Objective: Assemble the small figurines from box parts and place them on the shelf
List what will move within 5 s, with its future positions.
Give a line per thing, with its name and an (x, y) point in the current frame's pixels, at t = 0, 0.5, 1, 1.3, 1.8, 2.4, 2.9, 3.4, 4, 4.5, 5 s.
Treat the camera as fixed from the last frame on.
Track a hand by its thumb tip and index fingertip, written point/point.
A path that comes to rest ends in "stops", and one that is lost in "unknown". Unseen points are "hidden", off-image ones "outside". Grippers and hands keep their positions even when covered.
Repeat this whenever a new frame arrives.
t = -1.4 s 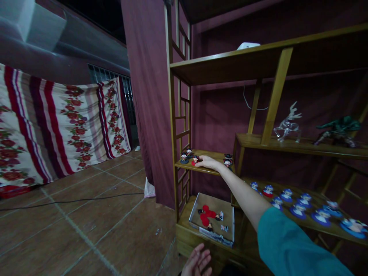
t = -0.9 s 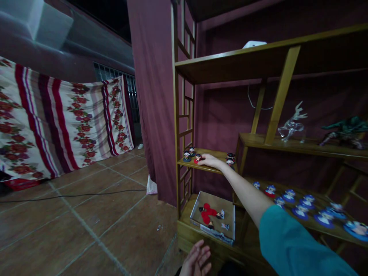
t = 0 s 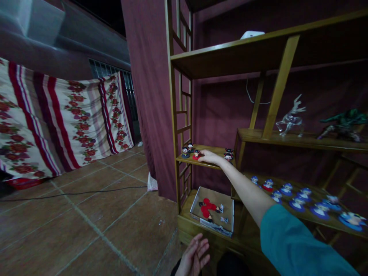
red round base: hidden hidden hidden hidden (211, 204) (208, 203) (207, 198) (203, 197) (195, 197) (198, 198) (200, 200)
small black-haired figurine: (210, 219) (210, 219) (210, 219) (210, 219) (210, 219) (210, 219) (210, 219) (210, 219) (209, 216) (213, 202) (211, 200)
left hand: (197, 243)/(200, 235) (198, 242)/(201, 234) (198, 237)/(197, 234) (197, 216)/(196, 212) (184, 204)/(183, 200) (194, 199)/(193, 196) (204, 198)/(204, 197) (202, 198)/(201, 198) (196, 199)/(195, 199) (197, 200)/(196, 199) (201, 203)/(200, 198)
right hand: (199, 160)/(196, 158) (211, 223)/(205, 217) (226, 227)/(222, 221) (224, 216)/(221, 212) (216, 208)/(212, 205) (209, 206)/(207, 202) (210, 196)/(207, 198) (214, 193)/(213, 194) (209, 215)/(210, 212) (211, 202)/(210, 201) (208, 199)/(209, 198)

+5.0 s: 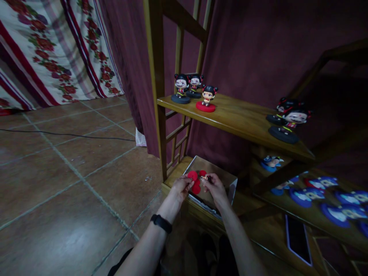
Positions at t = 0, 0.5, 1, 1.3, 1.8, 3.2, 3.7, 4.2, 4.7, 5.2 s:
small black-haired figurine: (207, 178) (204, 176) (205, 175) (205, 174) (205, 174) (205, 174) (204, 175) (200, 177) stops
left hand: (193, 180)/(192, 174) (197, 180)/(198, 174) (200, 181)/(200, 174) (201, 179)/(198, 174) (200, 178)/(200, 175) (199, 177)/(198, 176) stops
right hand: (204, 180)/(205, 176) (204, 176)/(205, 172) (204, 176)/(204, 170) (205, 176)/(205, 170) (204, 177)/(204, 169) (203, 178)/(204, 170) (202, 178)/(201, 170) (200, 180)/(198, 170) (200, 178)/(199, 175) (200, 180)/(201, 179)

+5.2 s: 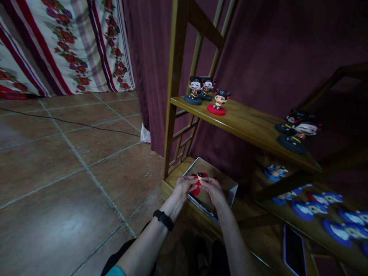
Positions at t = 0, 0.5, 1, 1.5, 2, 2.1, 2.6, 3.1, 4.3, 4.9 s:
red round base: (197, 182) (197, 182) (196, 181) (198, 174) (201, 173) (201, 172) (199, 181) (198, 226) (193, 236) (192, 232)
small black-haired figurine: (200, 176) (199, 177) (198, 175) (200, 176) (202, 176) (203, 174) (203, 177) (200, 218) (197, 227) (198, 222)
left hand: (199, 179)/(198, 179) (198, 180)/(196, 180) (197, 180)/(196, 175) (201, 178)/(198, 171) (203, 177)/(200, 169) (203, 177)/(200, 170) (199, 182)/(198, 177) (201, 228)/(199, 218) (193, 234)/(194, 226) (192, 230)/(191, 221)
right hand: (202, 181)/(203, 180) (201, 182)/(202, 181) (199, 181)/(200, 175) (201, 179)/(203, 171) (203, 177)/(205, 170) (203, 178)/(204, 170) (202, 183)/(201, 179) (204, 230)/(201, 220) (195, 237)/(194, 227) (194, 230)/(194, 221)

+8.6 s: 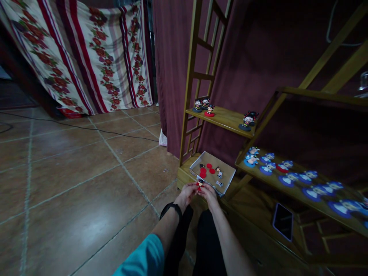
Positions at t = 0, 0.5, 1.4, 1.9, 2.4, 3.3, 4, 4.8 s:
left hand: (200, 187)/(200, 185) (201, 187)/(201, 184) (201, 189)/(201, 183) (200, 187)/(200, 182) (200, 188)/(200, 182) (198, 186)/(198, 181) (197, 186)/(197, 180) (196, 184)/(196, 178)

